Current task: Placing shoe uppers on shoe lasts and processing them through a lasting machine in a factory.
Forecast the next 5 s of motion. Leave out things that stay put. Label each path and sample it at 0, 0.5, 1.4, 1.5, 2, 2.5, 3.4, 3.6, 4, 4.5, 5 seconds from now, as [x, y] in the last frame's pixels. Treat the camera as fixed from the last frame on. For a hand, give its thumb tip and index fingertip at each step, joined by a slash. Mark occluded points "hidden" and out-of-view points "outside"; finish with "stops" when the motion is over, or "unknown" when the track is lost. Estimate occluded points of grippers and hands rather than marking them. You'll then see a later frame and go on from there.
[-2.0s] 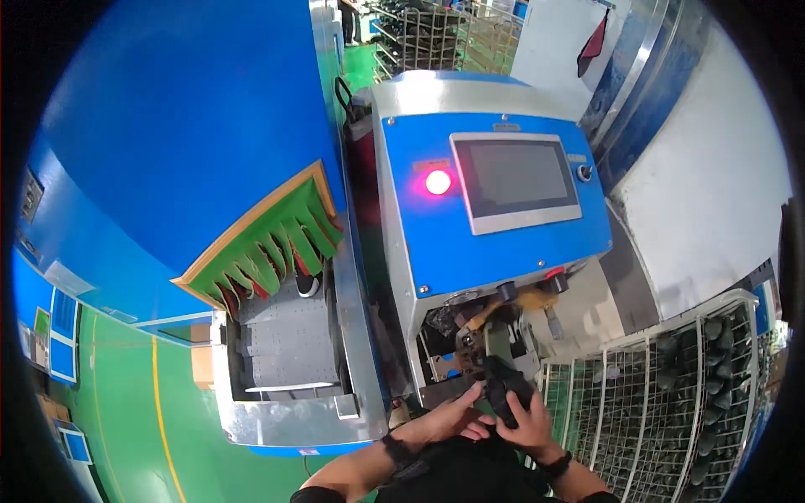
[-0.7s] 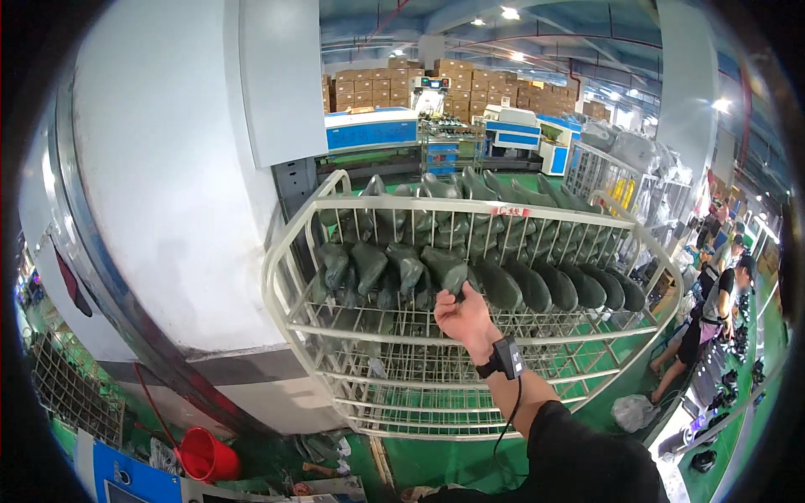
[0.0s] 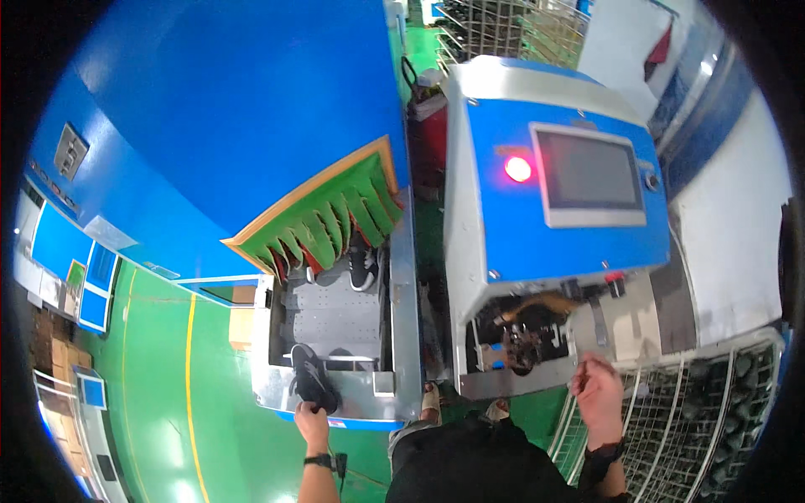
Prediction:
black and white sneaker: [309, 270] [296, 245] [496, 393] [545, 400] [606, 359] [553, 340] [536, 442] [626, 469] [573, 465] [479, 445] [380, 407]
green shoe last: hidden hidden [441, 360] [476, 363] [548, 347] [548, 353] [547, 364] [530, 355] [653, 430] hidden hidden
left hand: [320, 413]/[313, 406] [331, 285]/[314, 274] [471, 410]/[457, 368] [500, 410]/[494, 378] [524, 407]/[515, 420] [503, 374]/[507, 383] [528, 421]/[531, 440] [508, 419]/[510, 422] [496, 394]/[493, 397] [519, 412]/[522, 399] [360, 408]/[347, 399]
right hand: [593, 362]/[588, 355] [525, 354]/[521, 348] [490, 383]/[481, 352] [525, 390]/[508, 378] [576, 373]/[595, 328] [544, 348]/[563, 307] [547, 448]/[572, 416] [540, 379]/[539, 358] [648, 458]/[659, 437] unknown

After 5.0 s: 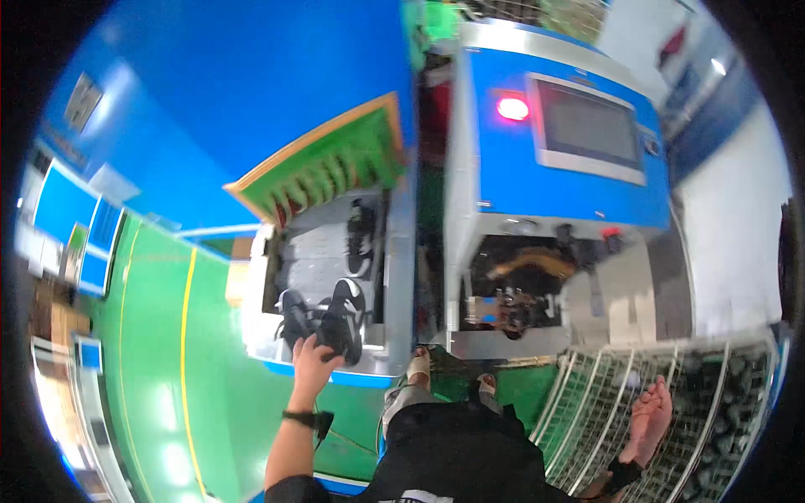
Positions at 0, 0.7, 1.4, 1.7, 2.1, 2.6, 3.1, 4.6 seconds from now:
black and white sneaker: [297, 321] [301, 449] hidden hidden hidden hidden hidden hidden
black and white sneaker: [342, 322] [329, 438] hidden hidden hidden hidden hidden hidden
black and white sneaker: [360, 239] [360, 239] [360, 239] [360, 239] [356, 248] [398, 297] [555, 355] [533, 349]
green shoe last: hidden hidden hidden hidden [351, 228] [369, 266] [528, 316] [534, 300]
left hand: [340, 362]/[328, 352] [342, 465]/[332, 466] [308, 483]/[301, 483] [356, 311]/[342, 295] [362, 247]/[356, 242] [394, 311]/[404, 297] [479, 334]/[487, 344] [511, 334]/[519, 369]
right hand: [665, 383]/[662, 376] [521, 317]/[514, 305] [480, 326]/[477, 313] [504, 320]/[506, 308] [491, 332]/[496, 323] [398, 326]/[441, 249] [562, 349]/[559, 320] [515, 381]/[536, 352]

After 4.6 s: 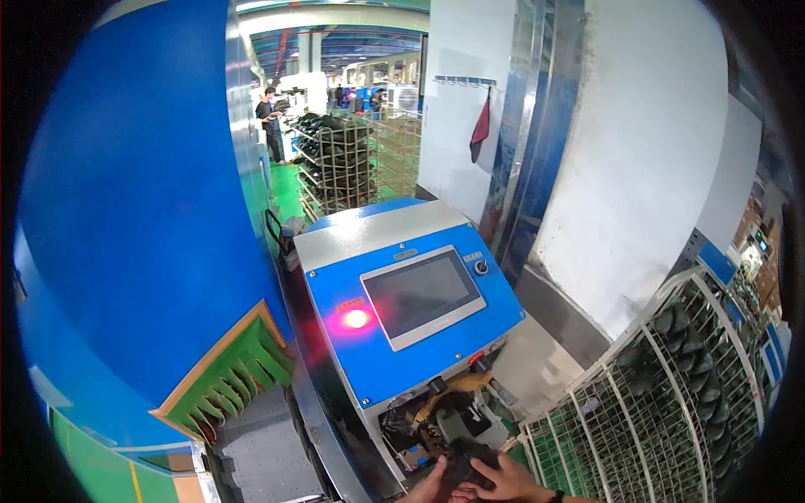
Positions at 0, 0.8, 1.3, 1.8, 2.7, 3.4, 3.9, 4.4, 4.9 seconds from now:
black and white sneaker: [469, 463] hidden hidden [404, 499] outside stops
green shoe last: [452, 425] [608, 425] [735, 422] hidden hidden hidden hidden hidden hidden
black and white sneaker: hidden hidden hidden hidden hidden hidden [271, 428] [348, 477] [503, 481]
left hand: [448, 459]/[474, 477] [455, 486]/[442, 487] [543, 478]/[525, 470] outside [245, 414]/[239, 407] [240, 396]/[236, 396] [270, 428]/[279, 427] outside [477, 502]/[465, 488]
right hand: [478, 486]/[478, 459] [596, 453]/[597, 434] [727, 444]/[723, 436] [628, 408]/[624, 401] [384, 422]/[395, 387] [376, 433]/[379, 396] [374, 422]/[386, 394] [368, 496]/[359, 442] [502, 470]/[488, 476]

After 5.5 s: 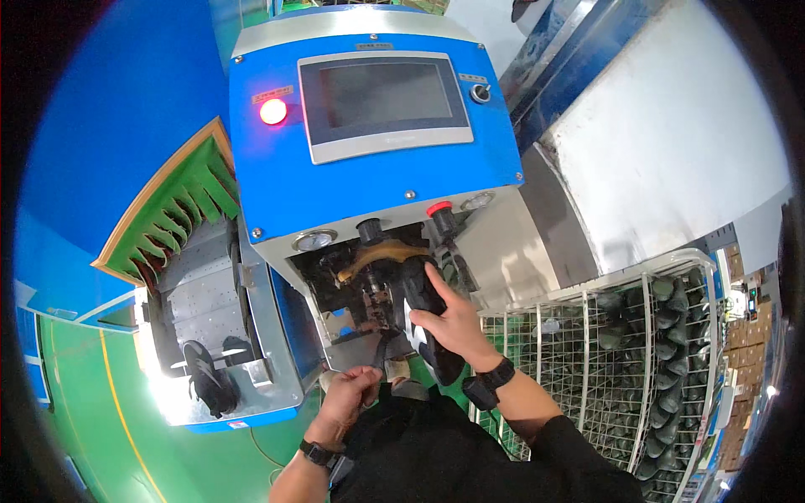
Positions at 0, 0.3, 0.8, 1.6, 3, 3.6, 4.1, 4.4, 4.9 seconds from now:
black and white sneaker: [210, 380] [210, 380] [210, 380] [210, 380] hidden [208, 401] outside hidden hidden
black and white sneaker: [428, 319] [400, 309] [404, 300] [367, 409] [304, 397] [226, 391] outside hidden hidden
left hand: [375, 370]/[377, 380] [361, 350]/[364, 358] [356, 343]/[362, 357] [368, 403]/[362, 396] [279, 409]/[278, 378] [242, 425]/[234, 422] outside outside [238, 324]/[239, 320]
right hand: [414, 316]/[428, 267] [388, 304]/[394, 260] [392, 302]/[404, 259] [398, 343]/[406, 321] [649, 460]/[650, 452] [467, 306]/[463, 291] [343, 326]/[337, 317] [348, 288]/[340, 273] [301, 255]/[322, 194]

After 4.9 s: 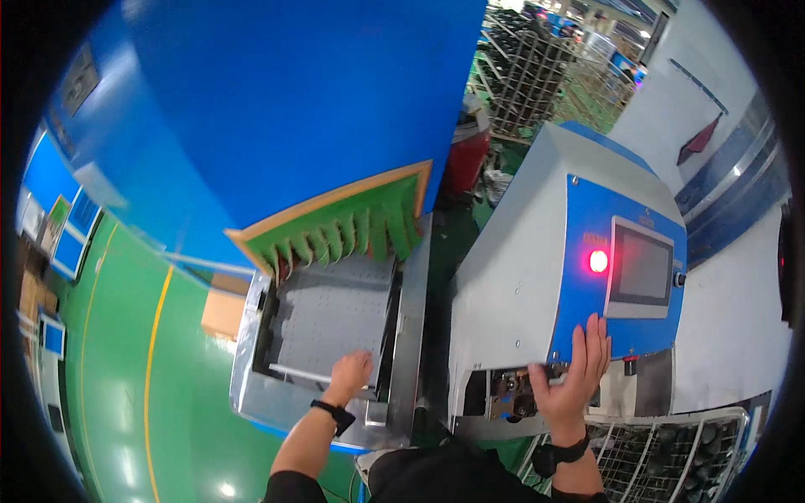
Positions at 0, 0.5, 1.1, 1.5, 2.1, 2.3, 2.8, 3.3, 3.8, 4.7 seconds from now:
black and white sneaker: hidden hidden [362, 323] [451, 420] [559, 452] [569, 445] [548, 415] [545, 400] [530, 465] hidden
green shoe last: hidden hidden hidden [412, 391] [533, 413] [541, 424] [539, 420] [537, 415] [535, 411] outside
left hand: [369, 360]/[369, 356] [397, 237]/[390, 236] [347, 308]/[361, 309] [440, 454]/[446, 419] [509, 428]/[510, 449] [510, 454]/[503, 472] [454, 438]/[453, 448] [454, 430]/[453, 440] [510, 441]/[515, 463] [568, 471]/[555, 464]
right hand: [537, 363]/[579, 327] [554, 363]/[583, 338] [532, 370]/[571, 345] [448, 436]/[497, 367] [566, 436]/[562, 415] [572, 437]/[581, 409] [531, 402]/[550, 366] [530, 393]/[561, 363] [516, 485]/[536, 460] outside

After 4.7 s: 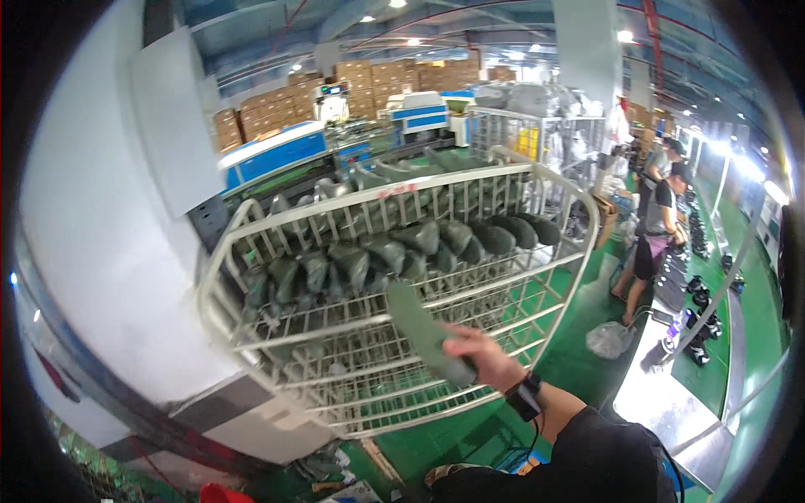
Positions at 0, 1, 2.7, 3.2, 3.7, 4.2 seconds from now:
right hand: [449, 342]/[430, 327] [310, 437]/[299, 434] unknown

